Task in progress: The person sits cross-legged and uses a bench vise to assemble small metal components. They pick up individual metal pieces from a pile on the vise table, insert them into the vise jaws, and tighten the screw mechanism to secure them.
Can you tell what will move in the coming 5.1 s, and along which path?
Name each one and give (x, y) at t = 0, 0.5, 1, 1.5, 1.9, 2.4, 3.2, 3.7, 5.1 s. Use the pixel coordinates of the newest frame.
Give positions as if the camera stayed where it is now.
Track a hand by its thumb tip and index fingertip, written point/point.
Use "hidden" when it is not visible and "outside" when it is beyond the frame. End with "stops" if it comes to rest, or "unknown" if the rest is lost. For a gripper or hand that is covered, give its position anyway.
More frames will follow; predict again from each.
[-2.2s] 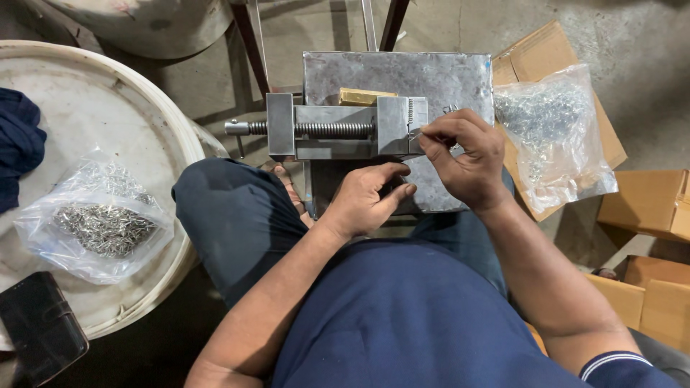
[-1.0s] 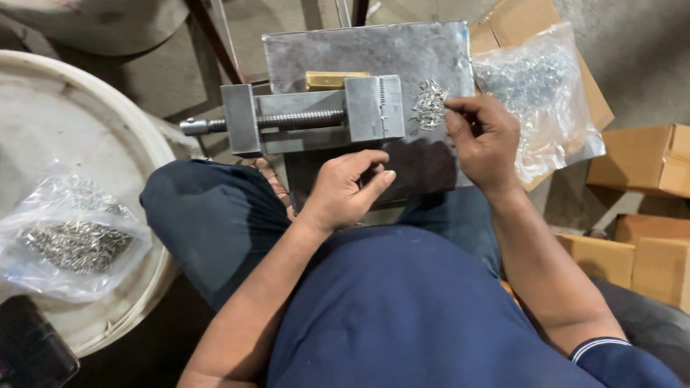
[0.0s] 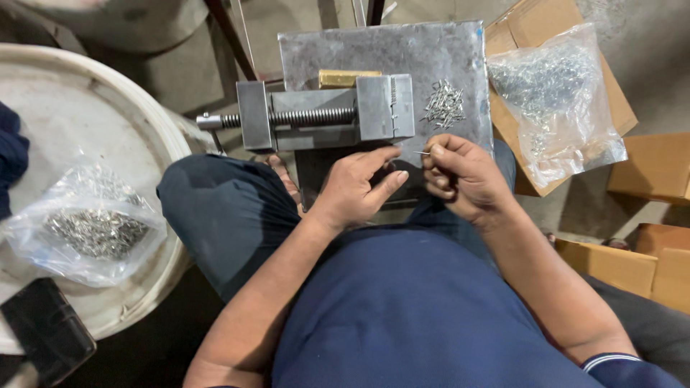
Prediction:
small metal pin: (424, 153) (404, 162) (401, 113) (399, 114) (400, 114) (402, 114) hidden hidden hidden
small metal pin: hidden hidden hidden hidden hidden hidden hidden (436, 129) (400, 121)
left hand: (403, 177)/(399, 153) (399, 171)/(390, 173) (402, 168)/(397, 157) (401, 169)/(398, 157) (401, 169)/(398, 157) (401, 170)/(397, 156) (398, 170)/(395, 155) (394, 176)/(390, 164) (400, 168)/(396, 148)
right hand: (440, 150)/(435, 153) (411, 162)/(412, 159) (411, 114)/(414, 109) (411, 114)/(413, 109) (411, 116)/(414, 111) (412, 116)/(416, 110) (439, 112)/(437, 104) (436, 136)/(443, 125) (407, 125)/(410, 118)

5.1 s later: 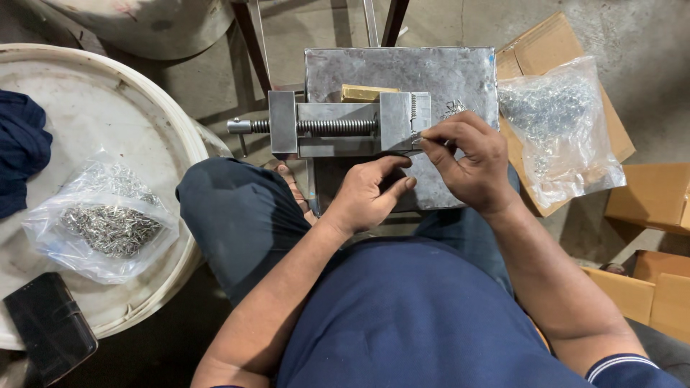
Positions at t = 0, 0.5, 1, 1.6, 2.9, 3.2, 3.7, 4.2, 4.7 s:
small metal pin: hidden hidden (457, 152) (435, 152) (419, 176) (415, 180) (418, 140) hidden hidden
left hand: (413, 181)/(409, 162) (410, 183)/(407, 162) (406, 190)/(402, 174) (406, 189)/(401, 173) (415, 187)/(412, 181) (412, 187)/(405, 186) (413, 184)/(411, 168) (409, 186)/(407, 167) (407, 192)/(403, 175)
right hand: (423, 141)/(427, 134) (426, 143)/(427, 135) (463, 159)/(466, 147) (439, 168)/(442, 150) (433, 174)/(429, 175) (420, 182)/(423, 176) (428, 140)/(429, 136) (460, 138)/(459, 132) (442, 163)/(445, 155)

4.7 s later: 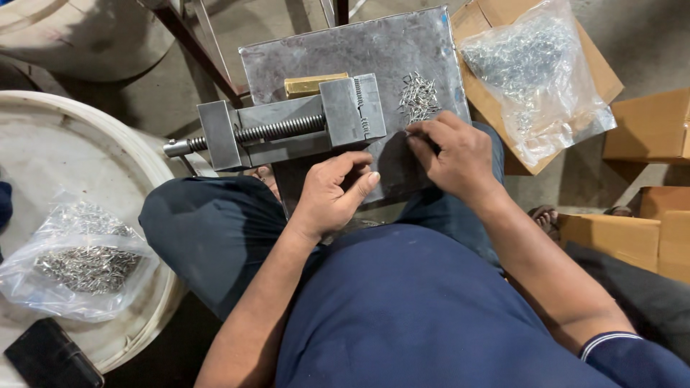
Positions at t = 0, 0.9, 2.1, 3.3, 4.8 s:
small metal pin: (408, 131) (381, 163) (373, 120) (368, 115) hidden
left hand: (375, 178)/(370, 160) (379, 173)/(374, 174) (377, 170)/(377, 152) (377, 171)/(376, 155) (366, 179)/(361, 153)
right hand: (410, 140)/(412, 131) (391, 169)/(387, 155) (381, 123)/(384, 117) (376, 119)/(378, 113) (388, 157)/(389, 158)

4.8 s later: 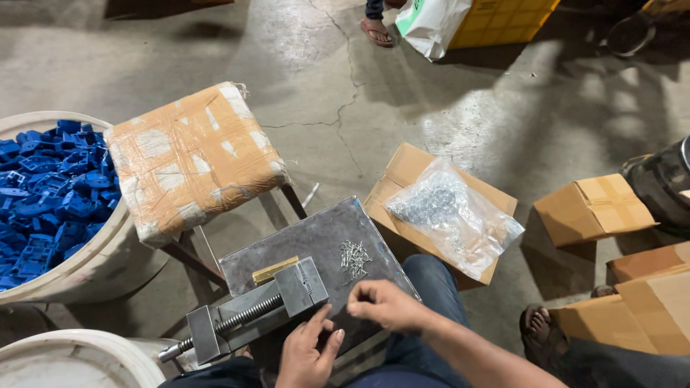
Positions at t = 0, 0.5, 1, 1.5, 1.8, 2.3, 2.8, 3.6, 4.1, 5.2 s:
small metal pin: (348, 306) (342, 316) (325, 281) (322, 285) hidden hidden hidden hidden hidden hidden
small metal pin: hidden hidden hidden hidden hidden hidden (366, 278) (344, 314) (350, 321) (342, 322)
left hand: (339, 334)/(330, 310) (344, 325)/(340, 325) (341, 321)/(339, 306) (339, 322)/(336, 306) (339, 328)/(337, 314) (345, 324)/(341, 311) (346, 316)/(339, 298) (340, 321)/(339, 324) (348, 331)/(345, 329) (340, 329)/(343, 332)
right hand: (350, 309)/(352, 309) (346, 317)/(348, 310) (330, 281)/(333, 276) (334, 284)/(332, 277) (375, 272)/(374, 265) (367, 276)/(373, 267) (367, 282)/(367, 278) (351, 318)/(349, 311) (354, 318)/(353, 313) (346, 326)/(341, 316)

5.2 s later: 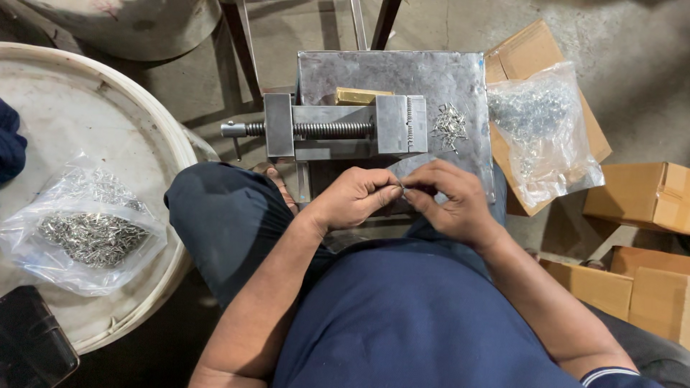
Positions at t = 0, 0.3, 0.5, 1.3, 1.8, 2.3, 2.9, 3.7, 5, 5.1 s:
small metal pin: (402, 186) (420, 166) (417, 145) (410, 145) hidden hidden hidden hidden hidden hidden
small metal pin: hidden hidden hidden hidden hidden (431, 151) (442, 165) (422, 183) (411, 145) (409, 144)
left hand: (399, 192)/(397, 196) (394, 185)/(397, 186) (396, 186)/(398, 180) (397, 187)/(399, 179) (404, 192)/(398, 182) (400, 195)/(393, 187) (406, 194)/(397, 186) (415, 194)/(411, 174) (406, 187)/(403, 177) (407, 186)/(403, 176)
right hand: (411, 192)/(411, 180) (419, 170)/(423, 165) (427, 146)/(428, 141) (430, 145)/(429, 135) (461, 159)/(464, 153) (433, 153)/(443, 154) (450, 174)/(451, 163) (440, 175)/(434, 181) (418, 146)/(419, 139) (423, 146)/(423, 136)

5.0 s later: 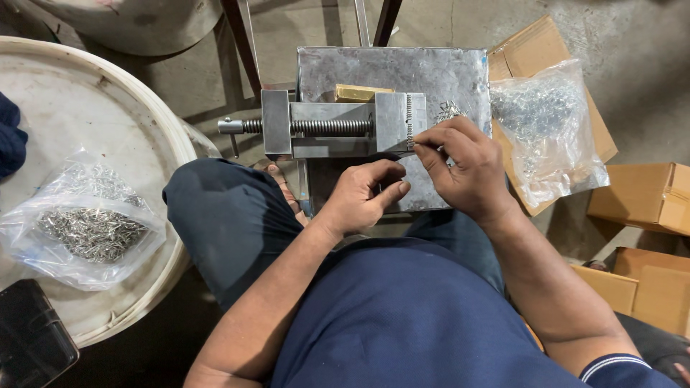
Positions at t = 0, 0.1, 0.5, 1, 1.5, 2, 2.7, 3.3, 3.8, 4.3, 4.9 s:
small metal pin: hidden hidden (445, 168) (439, 165) (408, 191) (407, 178) (415, 137) hidden hidden hidden hidden
right hand: (420, 145)/(421, 138) (425, 145)/(424, 135) (465, 163)/(467, 157) (451, 171)/(449, 164) (421, 194)/(415, 196) (416, 179)/(417, 175) (425, 140)/(427, 136) (438, 141)/(437, 133) (457, 158)/(461, 145) (440, 151)/(446, 135) (445, 155)/(451, 147)

